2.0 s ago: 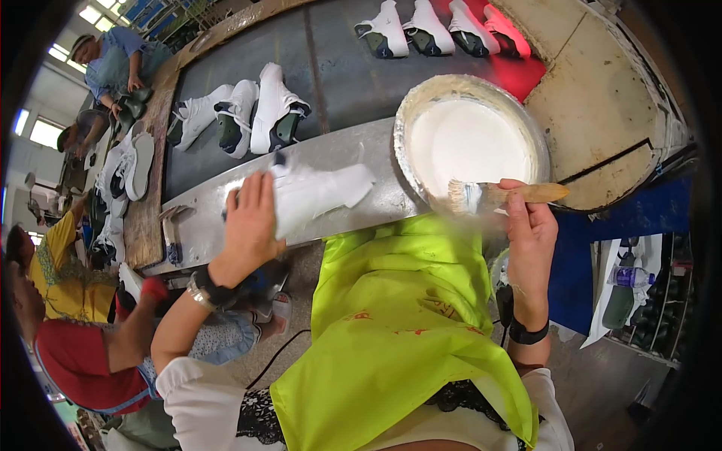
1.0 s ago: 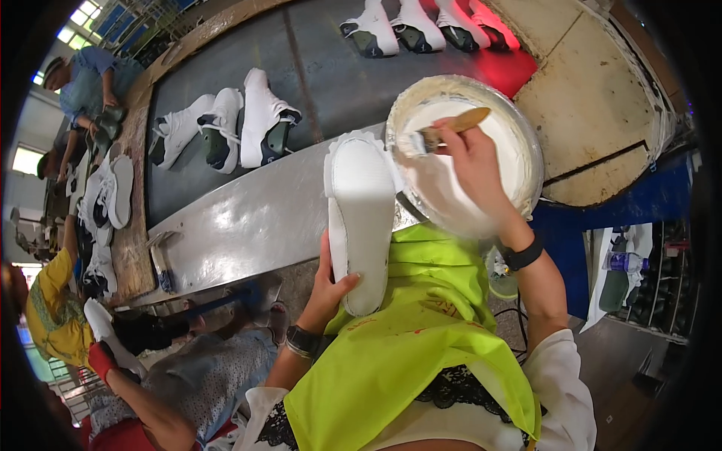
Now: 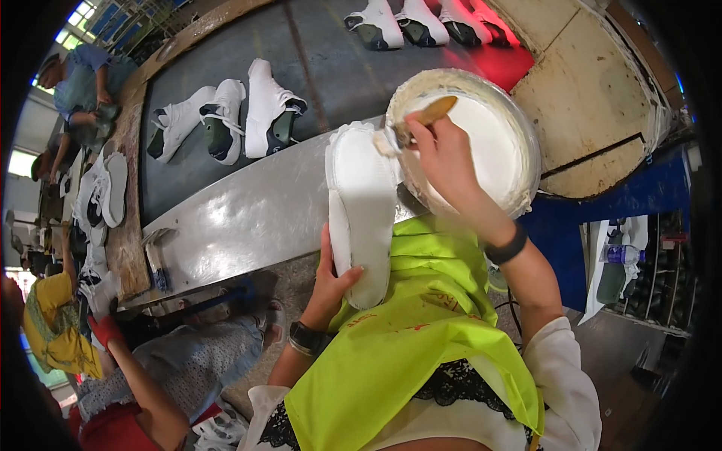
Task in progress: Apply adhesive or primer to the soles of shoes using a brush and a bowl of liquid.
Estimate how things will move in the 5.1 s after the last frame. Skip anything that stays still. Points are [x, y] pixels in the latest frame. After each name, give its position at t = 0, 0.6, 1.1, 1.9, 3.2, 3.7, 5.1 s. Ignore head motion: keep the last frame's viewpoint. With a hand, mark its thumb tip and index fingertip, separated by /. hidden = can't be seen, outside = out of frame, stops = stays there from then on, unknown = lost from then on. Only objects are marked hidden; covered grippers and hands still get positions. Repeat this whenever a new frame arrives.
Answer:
wooden-handled glue brush: [413, 124] [360, 147] [386, 162] [416, 182] [471, 134] [462, 143] [455, 135]
white and green sneaker: [364, 218] [358, 223] [353, 222] [339, 222] [340, 30] stops
white and green sneaker: [271, 109] [271, 109] [271, 109] [271, 109] [281, 93] [298, 90] [288, 207]
right hand: [409, 132]/[415, 138] [353, 146]/[366, 151] [384, 169]/[380, 162] [413, 174]/[413, 175] [477, 134]/[465, 129] [471, 142]/[456, 137] [458, 131]/[454, 136]

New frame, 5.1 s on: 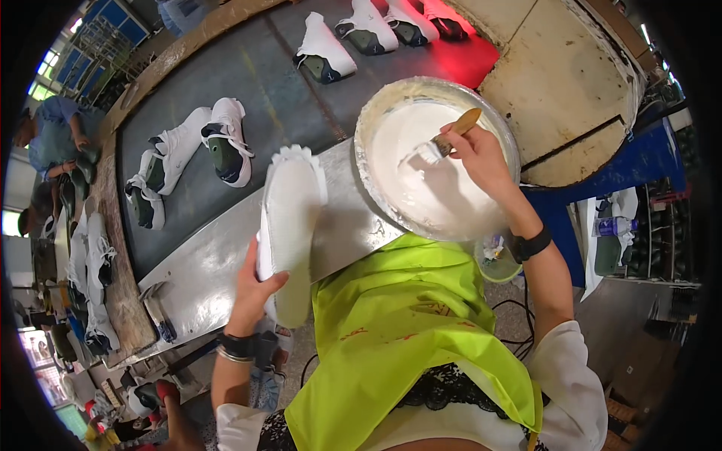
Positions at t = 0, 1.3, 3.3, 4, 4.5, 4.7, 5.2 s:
wooden-handled glue brush: [443, 139] [365, 169] [350, 198] [424, 149] [431, 165] [452, 182] [407, 146]
white and green sneaker: [290, 231] [324, 249] [295, 264] [278, 49] [280, 68] stops
white and green sneaker: [227, 141] [227, 141] [227, 141] [227, 141] [230, 131] [224, 157] [234, 227]
left hand: [290, 277]/[266, 237] [345, 291]/[309, 250] [318, 299]/[293, 260] [314, 62]/[274, 63] [239, 130]/[231, 141] [225, 148]/[240, 153] [260, 265]/[218, 239]
right hand: [446, 135]/[442, 140] [363, 166]/[366, 170] [348, 201]/[349, 195] [422, 148]/[412, 143] [440, 166]/[423, 157] [456, 182]/[437, 172] [402, 146]/[405, 146]

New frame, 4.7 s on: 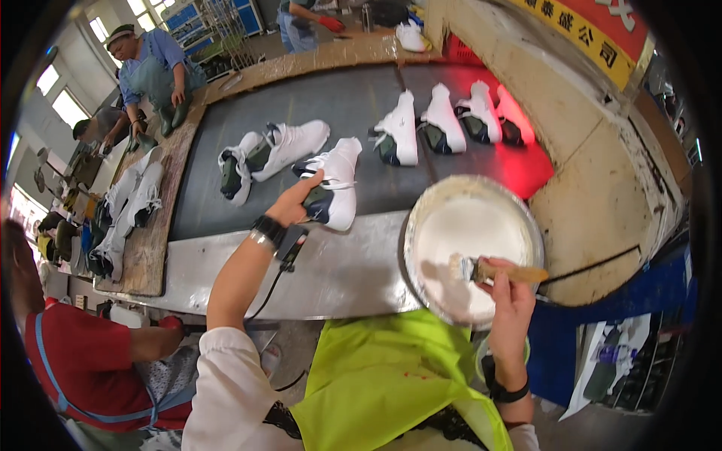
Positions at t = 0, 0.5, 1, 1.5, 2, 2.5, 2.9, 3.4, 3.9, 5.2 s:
wooden-handled glue brush: [499, 271] [469, 235] [485, 243] [389, 224] [418, 230] [371, 269] [369, 187] [400, 219] [341, 247] [446, 253]
white and green sneaker: [333, 184] [305, 241] [324, 250] [355, 284] [355, 284] [347, 280] [349, 279] [334, 276] [331, 277] [365, 146]
left hand: [322, 175]/[329, 185] [307, 284]/[276, 246] [313, 289]/[300, 266] [345, 339]/[331, 301] [342, 339]/[328, 300] [339, 334]/[329, 298] [342, 334]/[331, 297] [327, 331]/[326, 298] [327, 329]/[326, 296] [356, 173]/[349, 164]
right hand: [502, 271]/[490, 260] [464, 234]/[466, 235] [482, 238]/[482, 235] [380, 221]/[382, 220] [412, 228]/[417, 230] [371, 264]/[368, 255] [364, 189]/[369, 195] [400, 226]/[398, 220] [342, 258]/[336, 250] [441, 254]/[437, 247]

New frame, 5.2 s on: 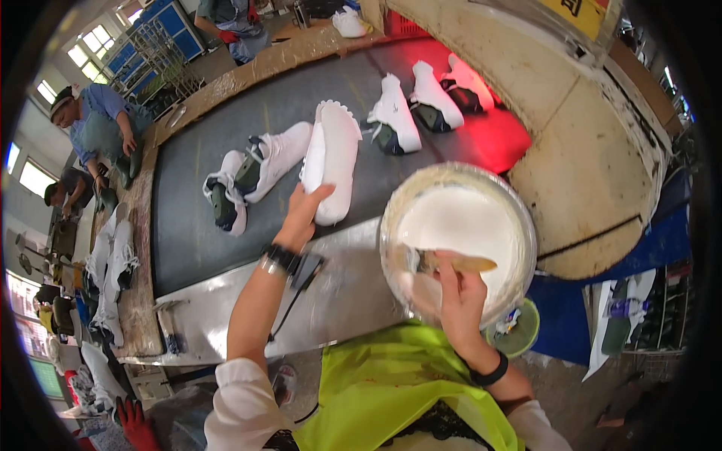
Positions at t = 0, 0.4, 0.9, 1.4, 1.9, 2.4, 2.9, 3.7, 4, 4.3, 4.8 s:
wooden-handled glue brush: [444, 262] [447, 245] [447, 248] [464, 288] [431, 230] [436, 220] [350, 250] [360, 277] [334, 221] [329, 271] [389, 282]
white and green sneaker: [329, 161] [327, 126] [341, 139] stops
white and green sneaker: [273, 160] [273, 160] [283, 154] [275, 304] [270, 290] [305, 308] [341, 311] [336, 313] [338, 315] [335, 322] [328, 315]
left hand: [326, 191]/[315, 180] [341, 140]/[297, 139] [278, 165]/[258, 158] [254, 296]/[247, 292] [278, 321]/[244, 296] [311, 350]/[317, 330] [354, 352]/[340, 319] [349, 351]/[335, 319] [355, 352]/[337, 319] [354, 352]/[337, 319] [342, 353]/[330, 320]
right hand: [440, 265]/[433, 256] [451, 246]/[444, 238] [454, 247]/[446, 241] [467, 285]/[459, 275] [428, 235]/[437, 237] [432, 224]/[431, 221] [347, 249]/[346, 248] [347, 281]/[349, 273] [328, 224]/[334, 221] [324, 271]/[330, 265] [387, 281]/[387, 274]

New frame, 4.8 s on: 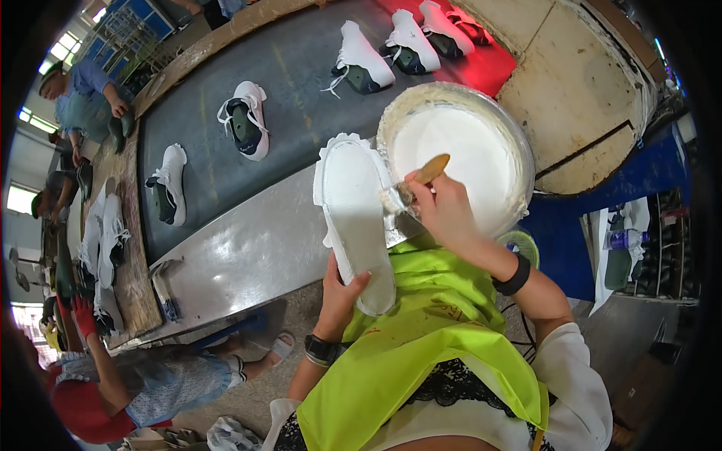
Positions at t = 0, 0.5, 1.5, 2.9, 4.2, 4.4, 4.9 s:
wooden-handled glue brush: [414, 184] [352, 211] [421, 153] [446, 168] [335, 161] [351, 132] [344, 150]
white and green sneaker: [354, 223] [341, 227] [294, 83] [315, 76] stops
white and green sneaker: [246, 121] [246, 121] [246, 121] [268, 209] [325, 232] [327, 228] [320, 231]
left hand: [367, 274]/[350, 243] [357, 279]/[346, 251] [318, 89]/[281, 98] [281, 236]/[245, 204] [333, 272]/[311, 240] [332, 272]/[310, 239] [326, 272]/[308, 238]
right hand: [413, 182]/[411, 177] [350, 219]/[342, 214] [424, 151]/[417, 149] [441, 163]/[440, 163] [329, 165]/[328, 164] [344, 135]/[347, 136] [342, 161]/[334, 157]

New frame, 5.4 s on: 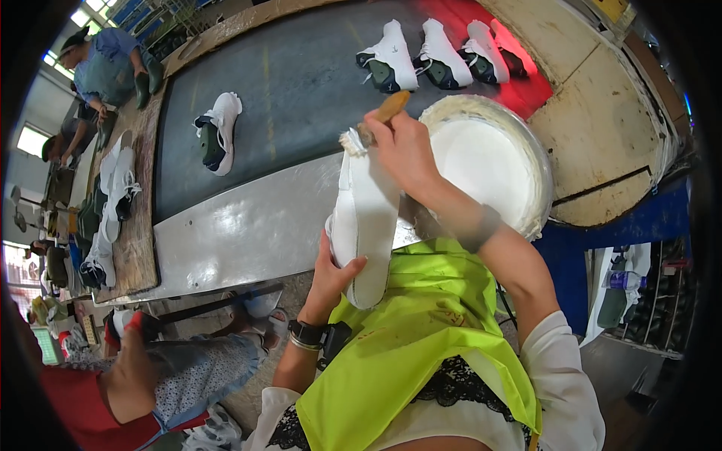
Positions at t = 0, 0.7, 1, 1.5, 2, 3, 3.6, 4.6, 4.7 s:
wooden-handled glue brush: [375, 123] [347, 144] [376, 145] [405, 166] [402, 187] [391, 158] [401, 200] [381, 210] [381, 211]
white and green sneaker: [365, 220] [363, 231] [360, 221] [342, 221] [325, 221] [337, 228] [354, 239] stops
left hand: [364, 258]/[342, 223] [364, 257]/[339, 222] [359, 258]/[337, 221] [339, 264]/[328, 228] [319, 262]/[323, 235] [329, 258]/[316, 224] [354, 272]/[313, 225] stops
right hand: [368, 123]/[372, 129] [348, 158]/[358, 158] [370, 145]/[374, 145] [402, 164]/[403, 168] [402, 183]/[400, 182] [388, 163]/[382, 155] [399, 201]/[397, 199] [385, 214]/[381, 209] [386, 215]/[382, 210]

